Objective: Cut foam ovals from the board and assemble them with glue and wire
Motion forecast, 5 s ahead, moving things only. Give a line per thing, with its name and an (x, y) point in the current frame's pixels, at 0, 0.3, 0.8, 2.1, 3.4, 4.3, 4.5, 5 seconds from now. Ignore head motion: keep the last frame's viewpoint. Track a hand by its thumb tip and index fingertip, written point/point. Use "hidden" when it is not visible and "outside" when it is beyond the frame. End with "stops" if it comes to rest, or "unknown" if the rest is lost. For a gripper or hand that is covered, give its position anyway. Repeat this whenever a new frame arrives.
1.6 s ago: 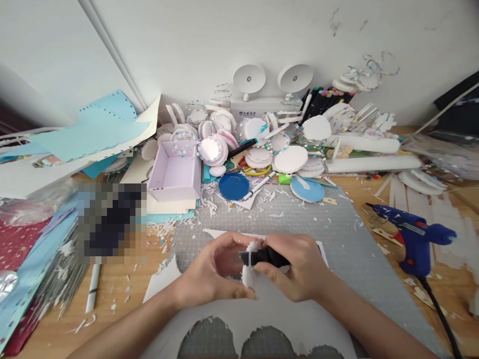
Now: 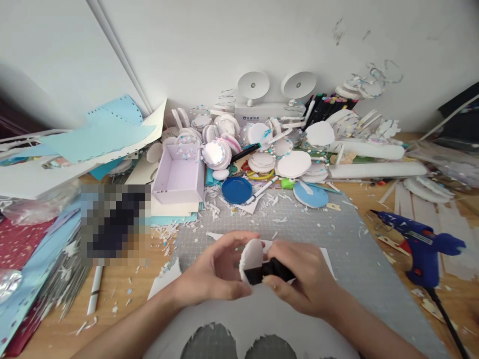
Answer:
black utility knife: (278, 269) (273, 274) (273, 275) (275, 276) (284, 286) (275, 272) (285, 257) (275, 271)
left hand: (252, 298)/(261, 240) (253, 303)/(262, 241) (254, 305)/(261, 242) (258, 308)/(260, 246) (257, 293)/(260, 243) (253, 303)/(261, 237) (251, 310)/(260, 242) (255, 300)/(259, 235)
right hand: (265, 278)/(272, 270) (253, 285)/(267, 274) (254, 285)/(267, 275) (255, 287)/(271, 281) (271, 263)/(265, 267) (261, 280)/(266, 274) (270, 259)/(272, 255) (262, 280)/(266, 273)

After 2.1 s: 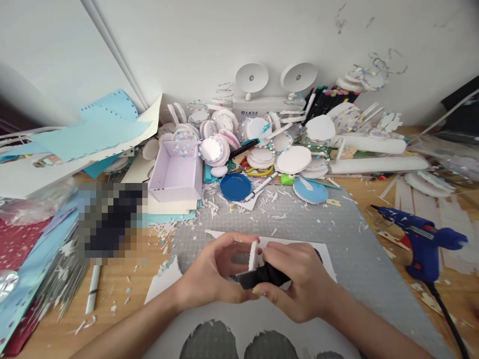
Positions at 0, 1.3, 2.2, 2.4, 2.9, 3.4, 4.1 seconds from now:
black utility knife: (275, 273) (284, 284) (274, 270) (285, 254) (274, 269) (272, 274) (287, 240)
left hand: (257, 306)/(259, 243) (256, 291)/(258, 240) (252, 301)/(260, 234) (250, 308)/(259, 240) (253, 299)/(258, 232) (251, 305)/(259, 235) (249, 292)/(257, 236)
right hand: (254, 286)/(270, 279) (270, 260)/(264, 264) (260, 278)/(265, 272) (269, 257)/(271, 253) (261, 278)/(265, 271) (259, 284)/(260, 275) (274, 239)/(277, 237)

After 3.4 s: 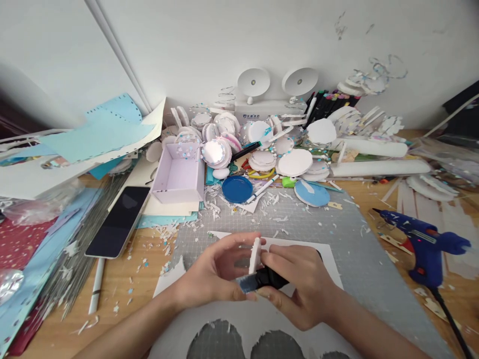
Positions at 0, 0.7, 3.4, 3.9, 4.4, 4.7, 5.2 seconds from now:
white foam oval: (255, 257) (252, 263) (263, 272) stops
black utility knife: (274, 276) (289, 243) (329, 237) stops
thin metal wire: hidden hidden (277, 297) (307, 256) (329, 335) outside (294, 339)
thin metal wire: hidden hidden hidden hidden (69, 284) (228, 312) (240, 313)
left hand: (254, 307)/(261, 238) (251, 294)/(258, 238) (187, 340)/(183, 349) unknown
right hand: (261, 287)/(262, 277) (276, 242)/(278, 240) (284, 293)/(260, 301) (334, 226)/(317, 237) (302, 318)/(293, 340) outside (278, 329)/(284, 343)

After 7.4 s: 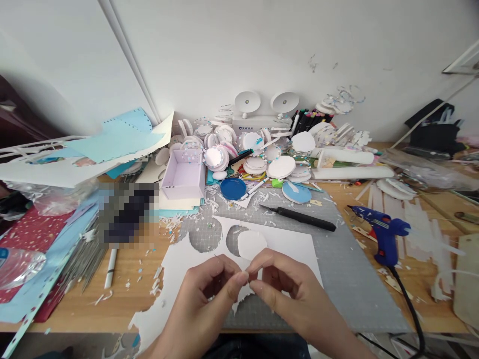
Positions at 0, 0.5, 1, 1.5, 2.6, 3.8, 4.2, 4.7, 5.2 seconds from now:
thin metal wire: (262, 284) (260, 286) (259, 289) (268, 307) (290, 290) (279, 277) (275, 278) (274, 285) (275, 293)
thin metal wire: (236, 278) (234, 281) (236, 284) (226, 305) (192, 283) (201, 268) (203, 270) (209, 275) (208, 286)
left hand: (250, 271)/(244, 292) (244, 273)/(239, 305) (245, 272)/(234, 309) (256, 299)/(246, 341) (242, 306)/(243, 321) (239, 283)/(241, 286) (240, 293)/(239, 294) (240, 286)/(243, 285) (237, 286)/(237, 296)
right hand: (250, 280)/(249, 281) (249, 281)/(249, 287) (250, 284)/(250, 291) (267, 316)/(251, 323) (268, 317)/(262, 312) (262, 258)/(260, 272) (260, 262)/(255, 278) (254, 275)/(252, 282) (255, 302)/(261, 297)

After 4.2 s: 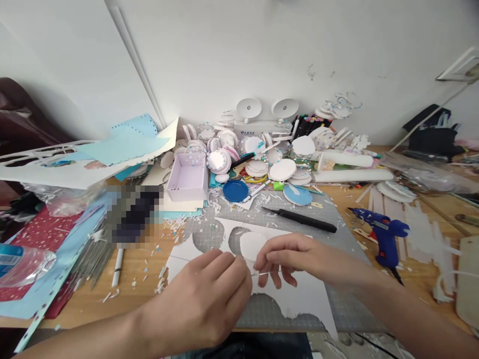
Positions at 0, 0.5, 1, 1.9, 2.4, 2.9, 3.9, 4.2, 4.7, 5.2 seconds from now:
thin metal wire: (277, 273) (277, 280) (277, 289) (282, 272) (287, 264) (288, 285) (304, 272) (277, 267) (286, 267) (296, 260)
thin metal wire: (210, 265) (214, 270) (213, 282) (212, 274) (209, 270) (251, 315) (246, 311) (219, 280) (213, 271) (205, 263)
left hand: (245, 286)/(244, 289) (244, 280)/(246, 281) (241, 282)/(241, 292) (244, 268)/(244, 278) (244, 271)/(244, 258) (260, 307)/(249, 330) (256, 301)/(246, 319) (240, 274)/(242, 288) (242, 267)/(237, 275) (243, 266)/(243, 261)
right hand: (262, 258)/(258, 274) (257, 270)/(256, 278) (258, 297)/(264, 293) (266, 272)/(266, 280) (262, 263)/(268, 276) (274, 303)/(268, 300) (272, 305)/(267, 305) (263, 278)/(256, 273) (261, 266)/(267, 278) (266, 264)/(263, 273)

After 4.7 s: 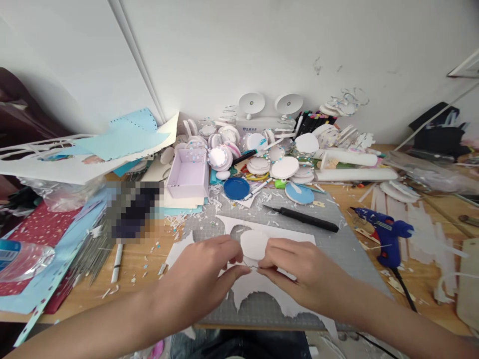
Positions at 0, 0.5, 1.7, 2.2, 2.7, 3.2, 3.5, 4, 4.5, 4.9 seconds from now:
thin metal wire: (288, 267) (299, 260) (288, 268) (287, 272) (288, 277) (287, 276) (286, 269) (287, 271) (299, 260) (297, 261)
thin metal wire: (213, 269) (206, 262) (213, 270) (213, 279) (210, 278) (213, 276) (212, 269) (213, 264) (214, 264) (212, 269)
left hand: (244, 266)/(238, 274) (245, 265)/(244, 260) (243, 273)/(245, 284) (243, 285)/(243, 293) (250, 285)/(250, 302) (249, 269)/(248, 286) (235, 268)/(239, 278) (236, 268)/(239, 274) (246, 276)/(252, 277) (249, 266)/(245, 276)
right hand: (263, 265)/(269, 278) (269, 264)/(265, 273) (260, 269)/(264, 267) (263, 277)/(264, 278) (268, 275)/(266, 281) (271, 275)/(267, 287) (273, 271)/(263, 278) (260, 280)/(266, 280) (268, 259)/(270, 273) (266, 264)/(270, 281)

